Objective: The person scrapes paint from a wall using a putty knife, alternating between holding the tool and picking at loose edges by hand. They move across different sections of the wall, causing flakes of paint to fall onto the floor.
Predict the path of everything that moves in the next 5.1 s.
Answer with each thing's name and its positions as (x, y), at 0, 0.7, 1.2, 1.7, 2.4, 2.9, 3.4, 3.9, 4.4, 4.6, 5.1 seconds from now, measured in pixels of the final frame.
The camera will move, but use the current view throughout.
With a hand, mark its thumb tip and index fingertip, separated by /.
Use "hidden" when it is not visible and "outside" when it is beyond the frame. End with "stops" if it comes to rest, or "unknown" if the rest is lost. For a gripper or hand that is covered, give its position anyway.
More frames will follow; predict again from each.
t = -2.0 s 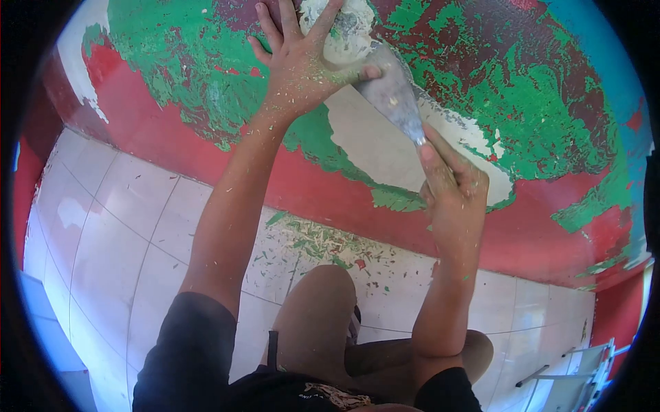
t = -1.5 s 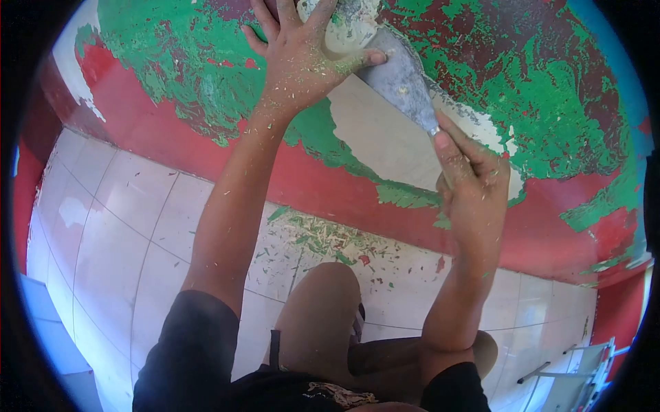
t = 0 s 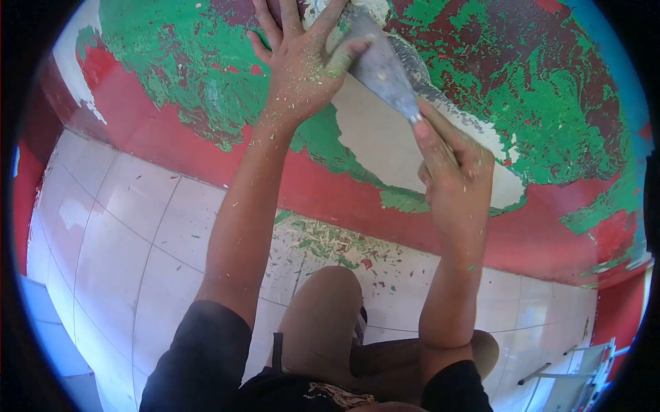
metal putty knife with pale green handle: (395, 91) (418, 106) (416, 115) (388, 82) (408, 96) (393, 83) (423, 123) (396, 79) (432, 134) (424, 117) (405, 92)
left hand: (379, 52)/outside (387, 60)/outside (393, 67)/outside (375, 48)/outside (388, 56)/outside (387, 56)/outside unknown
right hand: (417, 122)/(419, 105) (442, 131)/(442, 116) (445, 150)/(440, 132) (421, 112)/(414, 92) (441, 126)/(433, 111) (428, 117)/(421, 97) (454, 154)/(443, 140) (436, 112)/(423, 94) (468, 168)/(448, 151) (466, 148)/(443, 136) (435, 128)/(423, 110)

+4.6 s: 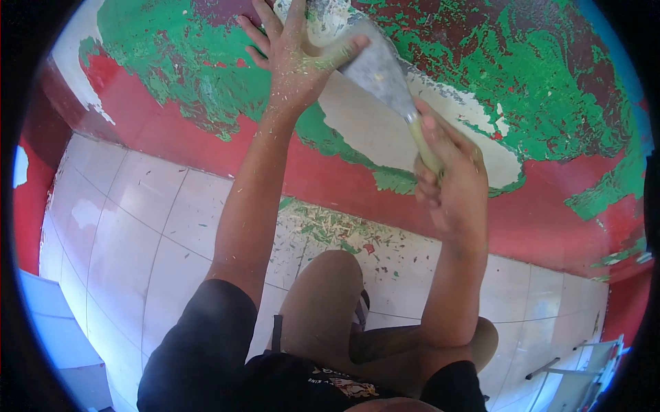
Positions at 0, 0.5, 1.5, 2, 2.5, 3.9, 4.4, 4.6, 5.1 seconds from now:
metal putty knife with pale green handle: (390, 89) (369, 66) (344, 88) (429, 247) (424, 240) (488, 197) (500, 193) (481, 191) (457, 166)
left hand: (373, 46)/outside (343, 26)/outside (304, 46)/(250, 7) (269, 258)/(273, 243) (279, 256)/(284, 247) (282, 245)/(284, 241) (279, 246)/(288, 238) (290, 229)/(301, 235) (470, 124)/(448, 11)
right hand: (431, 113)/(413, 106) (394, 94)/(388, 81) (377, 108)/(374, 97) (442, 255)/(441, 244) (451, 254)/(443, 259) (498, 237)/(482, 233) (509, 230)/(496, 214) (491, 228)/(482, 209) (454, 197)/(447, 173)

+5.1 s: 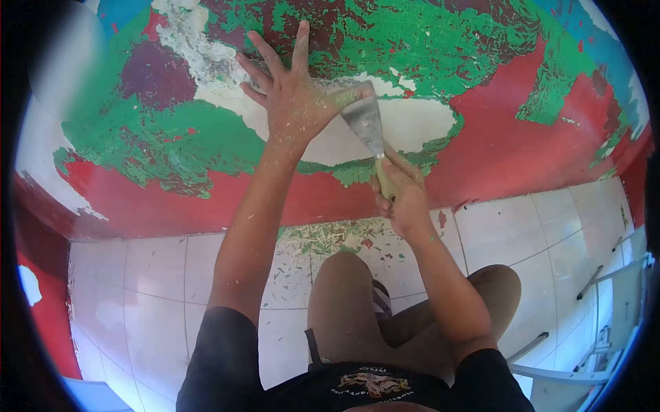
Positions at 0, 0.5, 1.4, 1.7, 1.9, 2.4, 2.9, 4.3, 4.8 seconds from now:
metal putty knife with pale green handle: (371, 134) (377, 126) (386, 121) (383, 122) (381, 127) (387, 123) (380, 126) (384, 131) (385, 121)
right hand: (383, 158)/(373, 144) (391, 150)/(391, 131) (402, 137)/(396, 122) (394, 144)/(391, 126) (393, 148)/(391, 133) (405, 138)/(399, 124) (392, 149)/(389, 132) (396, 149)/(391, 134) (396, 137)/(393, 123)

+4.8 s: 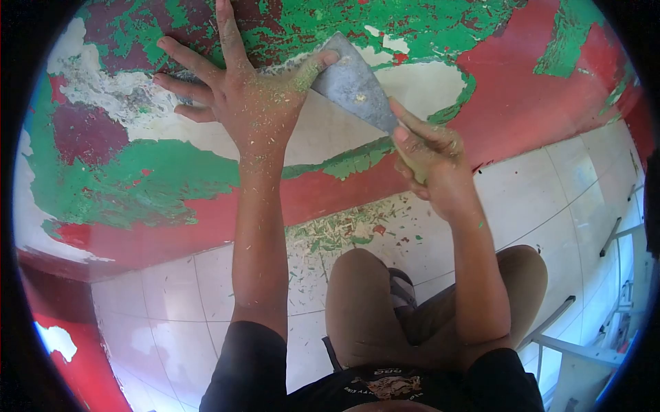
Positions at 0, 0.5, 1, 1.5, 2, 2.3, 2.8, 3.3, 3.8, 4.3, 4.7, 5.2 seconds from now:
metal putty knife with pale green handle: (372, 106) (362, 124) (365, 118) (367, 121) (372, 111) (384, 100) (382, 122) (386, 105) (390, 124) stops
left hand: (331, 62)/(224, 6) (337, 65)/(227, 5) (341, 63)/(231, 2) (344, 67)/(231, 2) (339, 62)/(229, 4) (335, 60)/(229, 4) (369, 89)/(280, 11) (353, 73)/(272, 11) (374, 91)/(291, 9) (378, 77)/(305, 4) (378, 78)/(303, 3) (381, 83)/(304, 6)
right hand: (393, 128)/(386, 105) (384, 153)/(376, 126) (383, 142)/(377, 119) (381, 152)/(377, 122) (394, 132)/(385, 109) (408, 126)/(401, 89) (401, 149)/(393, 125) (412, 124)/(402, 102) (408, 151)/(400, 126) (410, 140)/(401, 118) (406, 149)/(400, 121) (412, 150)/(403, 124)

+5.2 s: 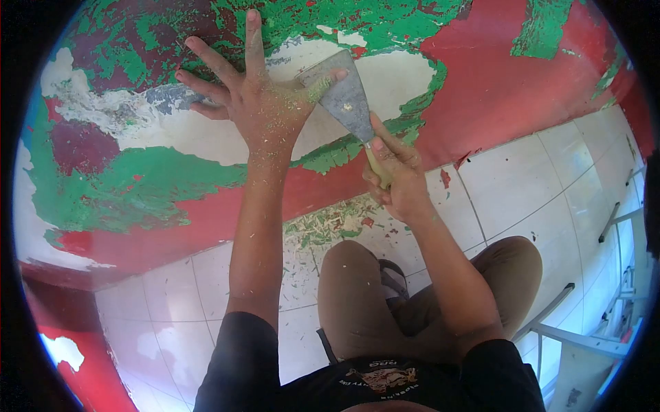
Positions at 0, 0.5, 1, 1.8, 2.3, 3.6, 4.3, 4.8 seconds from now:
metal putty knife with pale green handle: (355, 115) (375, 98) (370, 104) (372, 95) (382, 96) (353, 90) (356, 93) (331, 104)
left hand: (340, 78)/(257, 16) (342, 68)/(259, 11) (346, 70)/(263, 11) (336, 62)/(256, 11) (346, 65)/(264, 8) (318, 61)/(252, 11) (324, 62)/(253, 10) (306, 74)/(251, 26)
right hand: (375, 140)/(368, 115) (393, 117)/(384, 94) (391, 129)/(381, 105) (391, 111)/(385, 92) (403, 115)/(396, 97) (379, 118)/(375, 105) (386, 118)/(378, 106) (355, 136)/(350, 119)

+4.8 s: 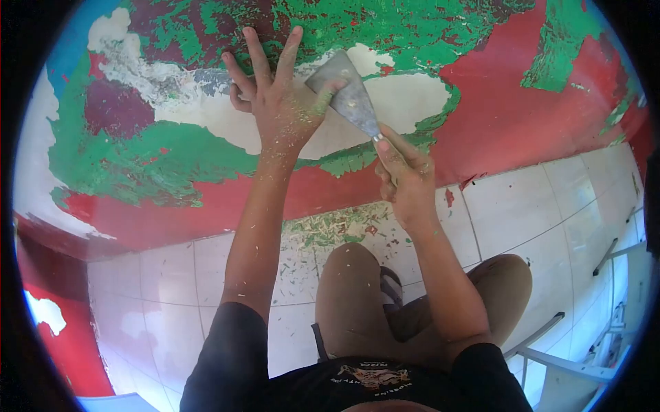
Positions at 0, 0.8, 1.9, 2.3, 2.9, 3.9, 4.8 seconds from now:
metal putty knife with pale green handle: (360, 111) (366, 111) (373, 104) (375, 94) (380, 107) (377, 102) (371, 102)
left hand: (341, 83)/(302, 33) (348, 80)/(285, 23) unknown
right hand: (377, 140)/(373, 127) (388, 137)/(379, 127) (399, 127)/(388, 119) (399, 126)/(396, 110) (406, 134)/(393, 122) (411, 119)/(407, 112) (396, 122)/(394, 111)

